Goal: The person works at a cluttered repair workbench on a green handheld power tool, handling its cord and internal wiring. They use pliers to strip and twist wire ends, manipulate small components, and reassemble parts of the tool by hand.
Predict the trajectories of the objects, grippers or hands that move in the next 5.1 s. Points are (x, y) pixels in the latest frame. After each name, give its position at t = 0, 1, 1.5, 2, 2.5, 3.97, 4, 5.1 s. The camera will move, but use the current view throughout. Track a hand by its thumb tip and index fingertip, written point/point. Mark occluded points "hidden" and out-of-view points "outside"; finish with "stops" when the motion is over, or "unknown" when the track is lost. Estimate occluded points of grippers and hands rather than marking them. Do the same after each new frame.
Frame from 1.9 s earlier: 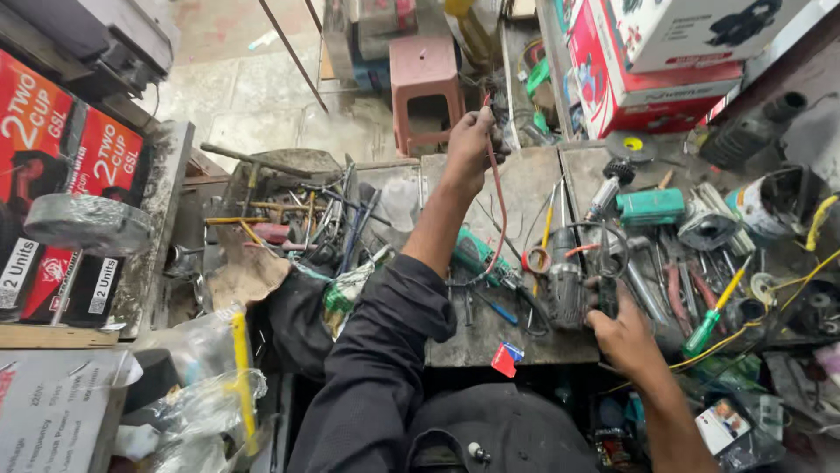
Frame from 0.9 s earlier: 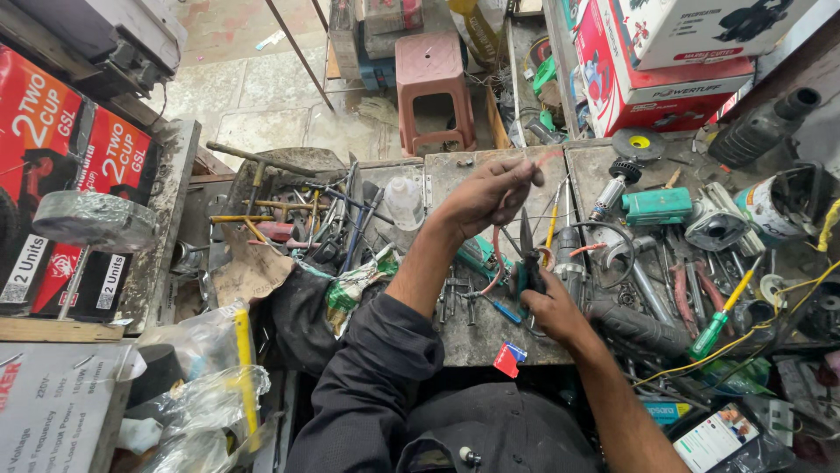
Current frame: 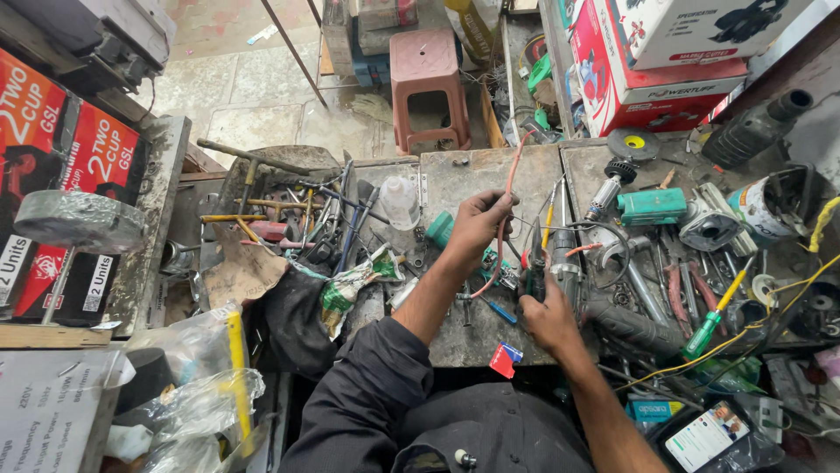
pink sheathed cable: (503, 223) (528, 239) (523, 242) (527, 241) (527, 240) (278, 174) (268, 168) (294, 237)
teal-handled pliers: (535, 269) (534, 272) (533, 265) (537, 263) (537, 265) (588, 274) (587, 273) (562, 275)
left hand: (510, 196)/(518, 202) (530, 235)/(527, 225) (529, 226)/(530, 224) (531, 221)/(536, 219) (531, 218)/(537, 221) (332, 192)/(332, 188) (317, 192)/(312, 188) (483, 230)/(484, 229)
right hand: (526, 294)/(534, 263) (524, 298)/(514, 284) (522, 291)/(514, 279) (525, 296)/(520, 282) (529, 305)/(520, 283) (576, 308)/(560, 273) (575, 307)/(561, 272) (534, 285)/(532, 277)

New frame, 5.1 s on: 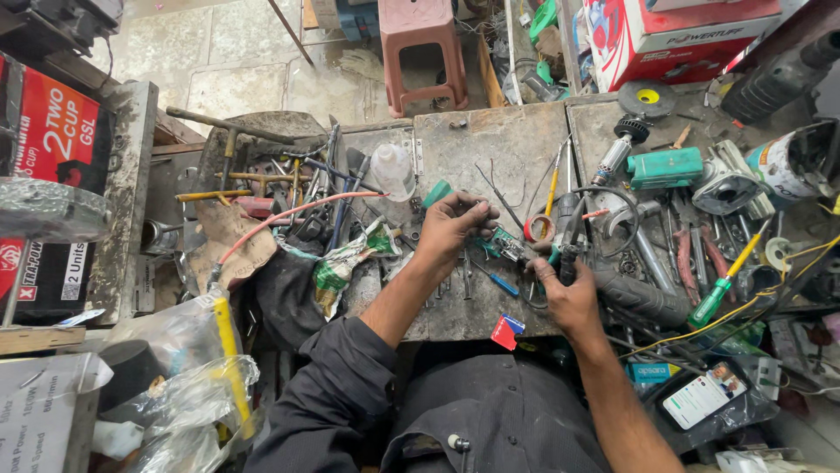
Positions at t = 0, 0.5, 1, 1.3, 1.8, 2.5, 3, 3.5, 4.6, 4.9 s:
teal-handled pliers: (567, 250) (565, 260) (569, 249) (568, 284) (525, 302) (531, 277) (524, 280) (530, 286) (541, 284) (533, 285)
left hand: (484, 205)/(485, 203) (493, 216)/(483, 207) (506, 255)/(515, 260) (483, 208)/(484, 204) (512, 256)/(512, 248) (518, 256)/(515, 251) (517, 260)/(515, 261) (519, 266)/(520, 278) (515, 268)/(509, 264) (510, 261)/(516, 256)
right hand: (537, 261)/(535, 252) (540, 273)/(537, 265) (544, 263)/(543, 256) (547, 300)/(542, 291) (515, 322)/(537, 296) (525, 305)/(516, 287) (516, 302)/(520, 277) (526, 314)/(522, 299) (536, 305)/(537, 289) (525, 315)/(514, 295)

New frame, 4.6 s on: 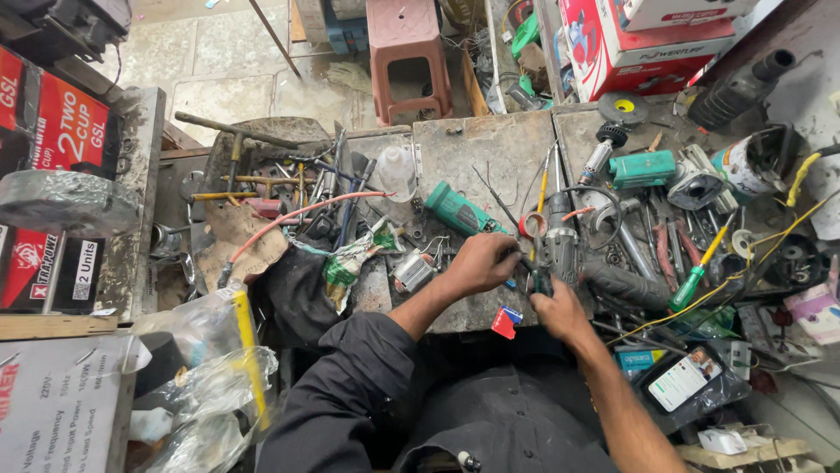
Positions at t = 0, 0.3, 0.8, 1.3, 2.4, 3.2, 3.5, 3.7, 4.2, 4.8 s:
teal-handled pliers: (538, 276) (532, 276) (526, 276) (532, 270) (547, 250) (535, 251) (543, 248) (545, 216) (539, 205) (548, 205)
left hand: (518, 259)/(512, 255) (513, 253)/(517, 248) (514, 254)/(510, 249) (526, 264)/(507, 253) (505, 231)/(495, 233) (486, 203)/(493, 215) (481, 202)/(491, 210) (490, 207)/(494, 206) (479, 222)/(475, 220) (481, 238)/(482, 235)
right hand: (535, 295)/(534, 281) (526, 304)/(514, 287) (524, 302)/(518, 278) (530, 293)/(523, 274) (522, 262)/(521, 262) (518, 266)/(522, 264) (530, 259)/(536, 250) (546, 234)/(566, 220) (529, 222)/(544, 204) (503, 259)/(494, 243)

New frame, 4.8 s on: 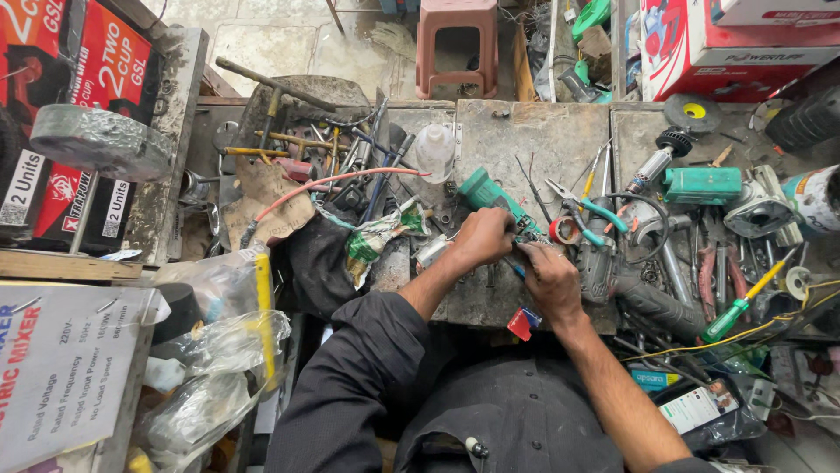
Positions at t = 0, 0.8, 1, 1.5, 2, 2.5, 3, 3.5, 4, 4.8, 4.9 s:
right hand: (529, 262)/(522, 244) (524, 245)/(527, 243) (526, 248)/(526, 243) (523, 257)/(522, 244) (523, 254)/(523, 251) (522, 253)/(524, 246) (530, 254)/(532, 244) (526, 245)/(520, 251) (528, 252)/(528, 241) (525, 249)/(527, 242) (524, 246)/(525, 243)

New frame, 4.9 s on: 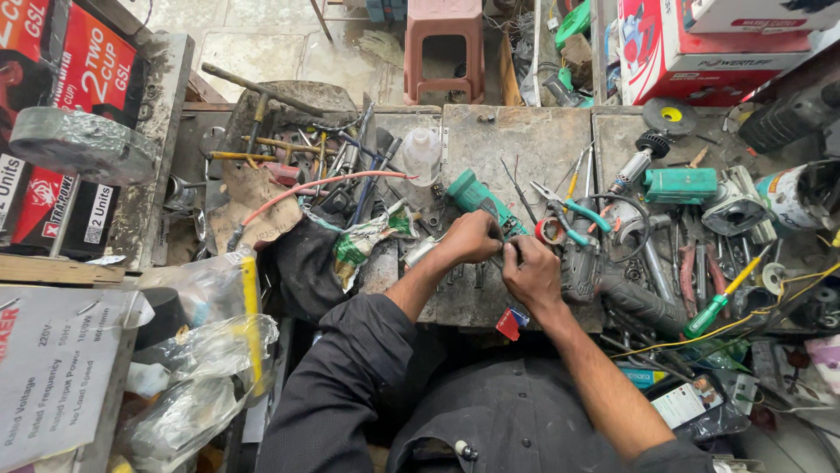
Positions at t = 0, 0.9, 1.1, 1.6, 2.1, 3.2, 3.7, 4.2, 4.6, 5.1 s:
left hand: (496, 246)/(499, 240) (497, 246)/(497, 240) (496, 246)/(497, 241) (497, 241)/(497, 237) (486, 239)/(500, 235) (503, 239)/(503, 232) (503, 236)/(501, 230) (505, 241)/(508, 230) (505, 234)/(505, 227) (514, 235)/(510, 218)
right hand: (509, 247)/(510, 244) (509, 242)/(512, 238) (509, 241)/(512, 240) (509, 243)/(513, 237) (513, 245)/(511, 231) (514, 235)/(520, 236) (514, 233)/(516, 230) (525, 233)/(522, 228) (563, 228)/(568, 223) (547, 246)/(556, 231)

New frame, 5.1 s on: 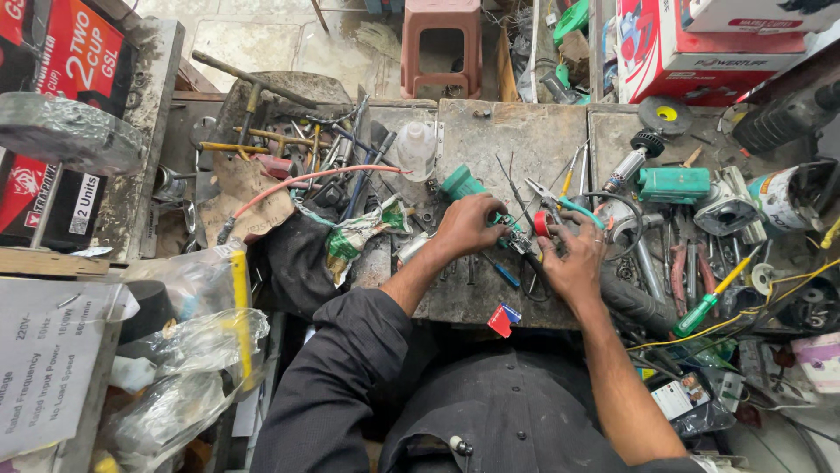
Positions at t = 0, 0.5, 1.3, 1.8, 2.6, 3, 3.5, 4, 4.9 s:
red electrical tape roll: (543, 223) (536, 231) (520, 243) (519, 247) (559, 231) (515, 235) (512, 238) (511, 242) (512, 229)
left hand: (507, 232)/(503, 215) (526, 229)/(533, 209) (520, 236)/(533, 228) (520, 240)/(528, 232) (505, 215)/(505, 211) (483, 236)/(488, 227) (491, 236)/(495, 225) stops
right hand: (540, 243)/(549, 229) (539, 252)/(541, 238) (539, 252)/(542, 237) (536, 252)/(543, 247) (543, 240)/(542, 237) (507, 250)/(510, 239) (507, 256)/(508, 241) (506, 255)/(515, 237) (526, 259)/(530, 209)

